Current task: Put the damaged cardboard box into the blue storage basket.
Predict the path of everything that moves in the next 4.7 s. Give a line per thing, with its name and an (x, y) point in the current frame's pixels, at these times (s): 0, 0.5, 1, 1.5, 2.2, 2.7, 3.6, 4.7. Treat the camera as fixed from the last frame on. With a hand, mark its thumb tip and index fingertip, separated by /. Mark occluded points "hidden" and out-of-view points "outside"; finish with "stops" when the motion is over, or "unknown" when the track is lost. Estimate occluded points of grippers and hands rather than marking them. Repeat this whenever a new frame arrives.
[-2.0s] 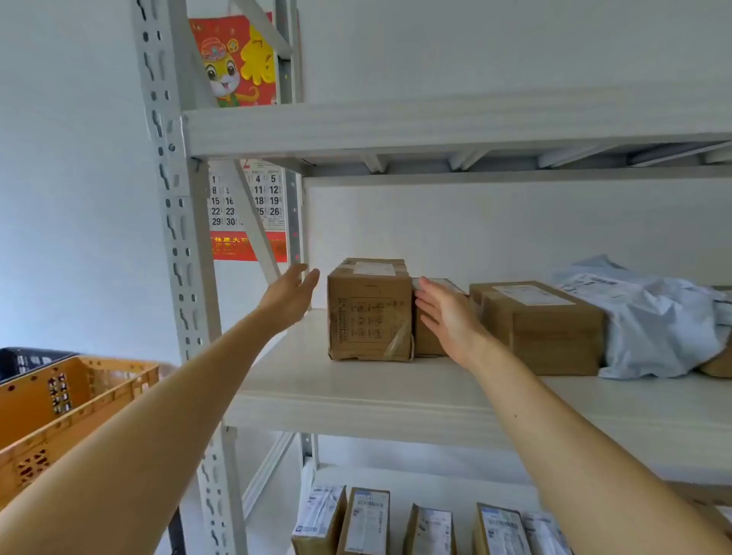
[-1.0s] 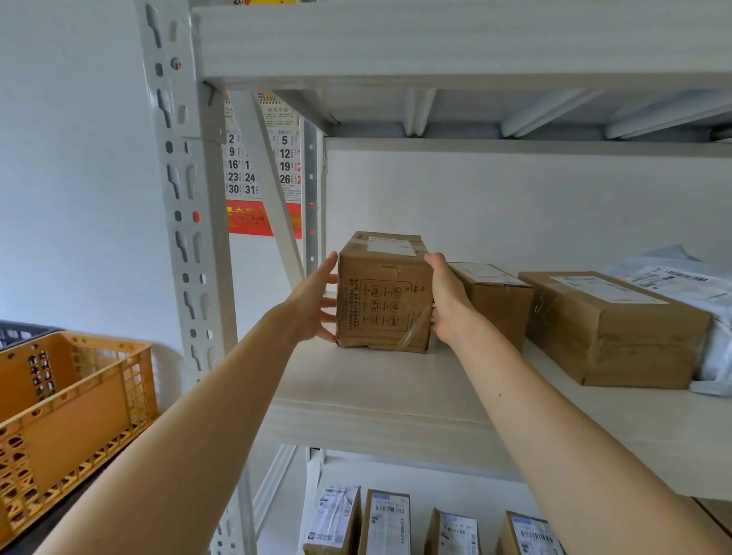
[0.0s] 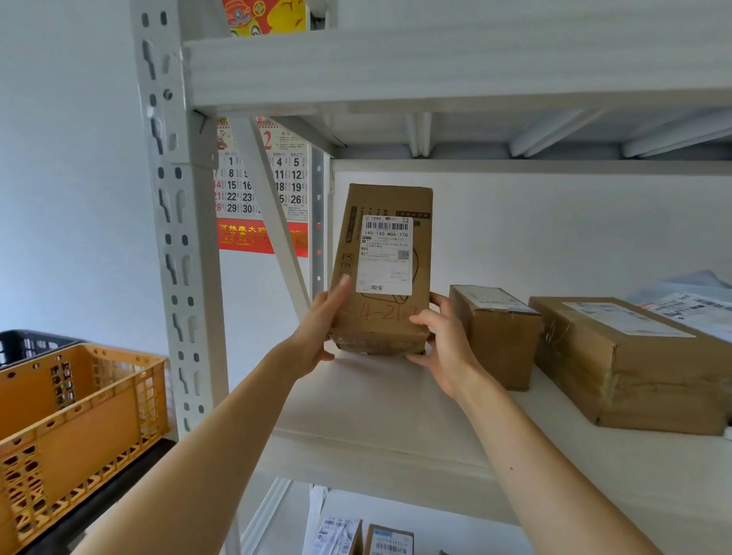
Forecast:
torn cardboard box with shipping label: (383, 269) (375, 263) (359, 265) (368, 269) (423, 243) (513, 267) outside hidden
left hand: (352, 274)/(349, 291) (339, 300)/(341, 304) (325, 294)/(318, 290) (351, 299)/(330, 277) (367, 267)/(381, 277) (454, 305)/(458, 311) outside unknown
right hand: (407, 318)/(412, 292) (415, 312)/(398, 315) (379, 310)/(412, 289) (412, 293)/(433, 283) (493, 276)/(496, 267) (617, 316)/(626, 288) outside unknown

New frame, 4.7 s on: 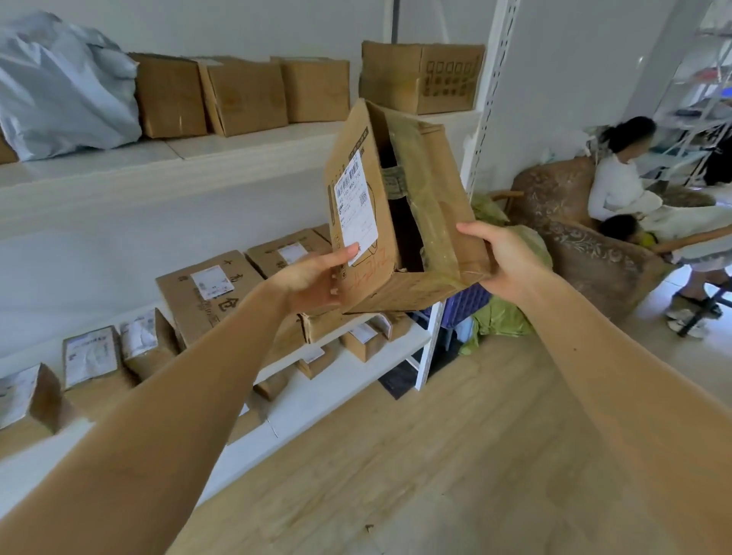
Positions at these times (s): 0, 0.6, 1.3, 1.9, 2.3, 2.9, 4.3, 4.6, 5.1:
torn cardboard box with shipping label: (400, 213) (492, 280) (505, 277) (525, 243) (515, 228) (472, 225) (423, 250) (416, 253) (413, 257)
left hand: (369, 248)/(368, 256) (465, 314)/(460, 313) (482, 295)/(483, 298) (511, 256)/(506, 263) (509, 239)/(505, 245) (473, 228)/(458, 238) (431, 253)/(414, 258) (425, 256)/(407, 257) (421, 260)/(405, 260)
right hand: (453, 229)/(447, 228) (525, 291)/(519, 296) (533, 282)/(531, 284) (551, 244)/(549, 248) (537, 228)/(533, 229) (494, 216)/(494, 227) (440, 250)/(440, 255) (435, 257)/(433, 261) (431, 262)/(428, 265)

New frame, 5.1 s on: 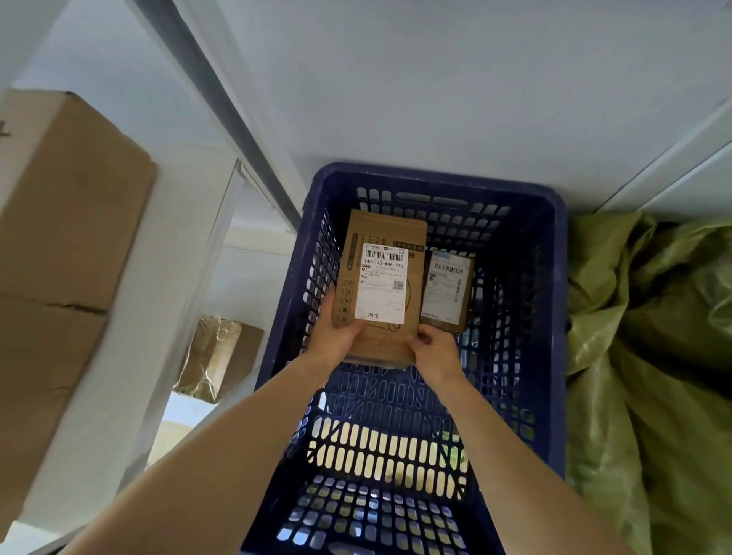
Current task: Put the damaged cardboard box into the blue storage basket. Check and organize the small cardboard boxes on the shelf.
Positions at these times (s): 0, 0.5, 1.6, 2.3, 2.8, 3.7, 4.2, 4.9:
torn cardboard box with shipping label: (381, 287) (382, 287) (376, 305) (376, 305) hidden hidden hidden hidden
left hand: (365, 320)/(339, 282) (359, 325)/(342, 285) (293, 472)/(297, 379) unknown
right hand: (409, 334)/(400, 331) (406, 351)/(405, 335) (407, 423)/(408, 357) unknown

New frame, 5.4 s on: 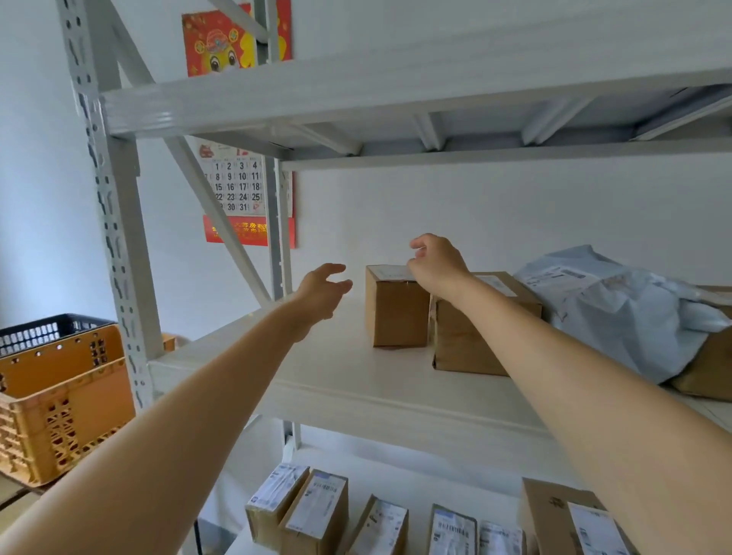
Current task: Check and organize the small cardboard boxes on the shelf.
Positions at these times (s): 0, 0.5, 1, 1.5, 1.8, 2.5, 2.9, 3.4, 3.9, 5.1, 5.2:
small narrow cardboard box with blue-marked label: (397, 306) (376, 304) (367, 292) (356, 272) (354, 265) (357, 270) (353, 268) (367, 271) (367, 271) (357, 269) (357, 268)
left hand: (348, 282)/(343, 268) (346, 284)/(348, 299) (338, 267)/(350, 285) (329, 267)/(327, 275) (339, 274)/(323, 270) (319, 275)/(332, 272) (329, 273)/(331, 266) (326, 269)/(342, 267) (330, 271)/(340, 262) (325, 267)/(331, 260) (326, 265)/(332, 259)
right hand: (416, 263)/(413, 244) (394, 274)/(390, 275) (367, 267)/(377, 273) (372, 275)/(377, 268) (359, 269)/(377, 266) (372, 270)/(374, 277) (381, 285)/(385, 270) (375, 257)/(372, 267) (398, 260)/(372, 268) (367, 267)/(373, 271) (368, 267)/(371, 268)

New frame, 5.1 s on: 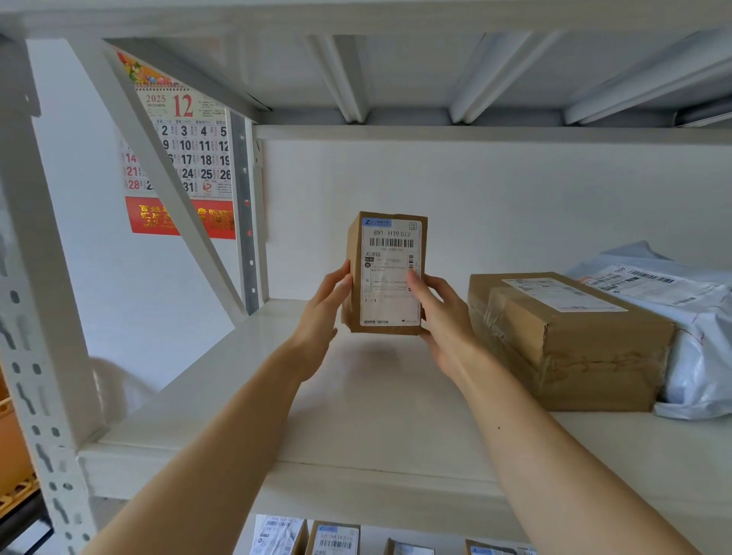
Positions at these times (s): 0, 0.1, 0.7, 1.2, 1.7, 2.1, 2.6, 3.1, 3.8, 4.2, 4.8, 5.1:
small narrow cardboard box with blue-marked label: (385, 274) (384, 272) (388, 272) (390, 278) (379, 280) (368, 273) (365, 270) (365, 270) (375, 275) (377, 280) (378, 276) (383, 283)
left hand: (349, 273)/(351, 263) (350, 271)/(351, 262) (367, 298)/(347, 294) (342, 277)/(353, 275) (335, 269)/(343, 269) (345, 268)/(341, 272) (342, 263)/(314, 265) (335, 268)/(337, 272) (353, 272)/(354, 281) (366, 278)/(367, 264) (352, 262)/(350, 272) (368, 282)/(349, 255)
right hand: (408, 272)/(408, 276) (408, 272)/(404, 273) (371, 296)/(407, 272) (418, 276)/(406, 283) (411, 263)/(395, 272) (419, 278)/(411, 275) (395, 273)/(387, 281) (410, 277)/(395, 284) (414, 288)/(411, 272) (393, 270)/(382, 281) (406, 269)/(416, 254) (401, 265)/(413, 263)

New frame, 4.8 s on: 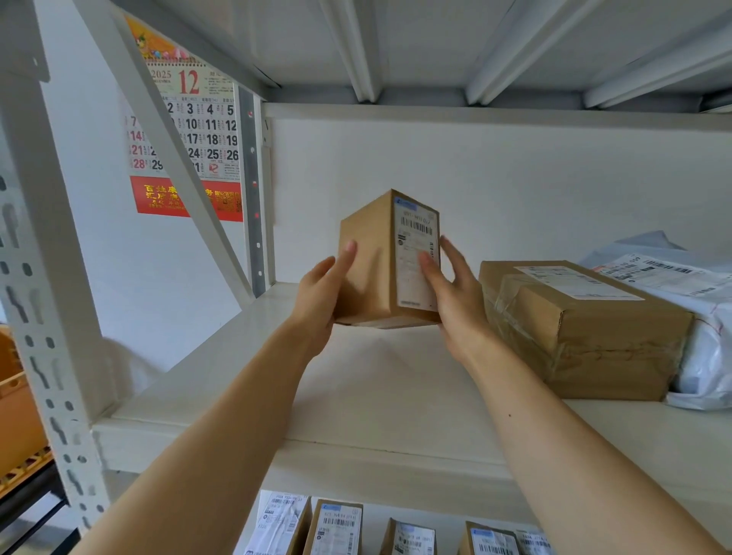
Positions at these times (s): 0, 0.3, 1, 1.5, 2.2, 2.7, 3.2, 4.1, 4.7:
small narrow cardboard box with blue-marked label: (389, 260) (394, 267) (390, 266) (393, 270) (390, 264) (395, 273) (389, 269) (383, 268) (406, 264)
left hand: (365, 244)/(360, 255) (380, 266)/(360, 238) (352, 245)/(358, 268) (390, 267)/(376, 247) (373, 271)/(351, 269) (382, 269)/(362, 242) (350, 243)/(356, 264) (378, 269)/(365, 264) (389, 277)/(365, 246)
right hand: (418, 253)/(428, 238) (414, 249)/(424, 248) (410, 260)/(438, 238) (396, 261)/(418, 258) (422, 253)/(435, 234) (397, 266)/(410, 268) (438, 246)/(409, 258) (394, 271)/(412, 258) (416, 247)/(430, 253)

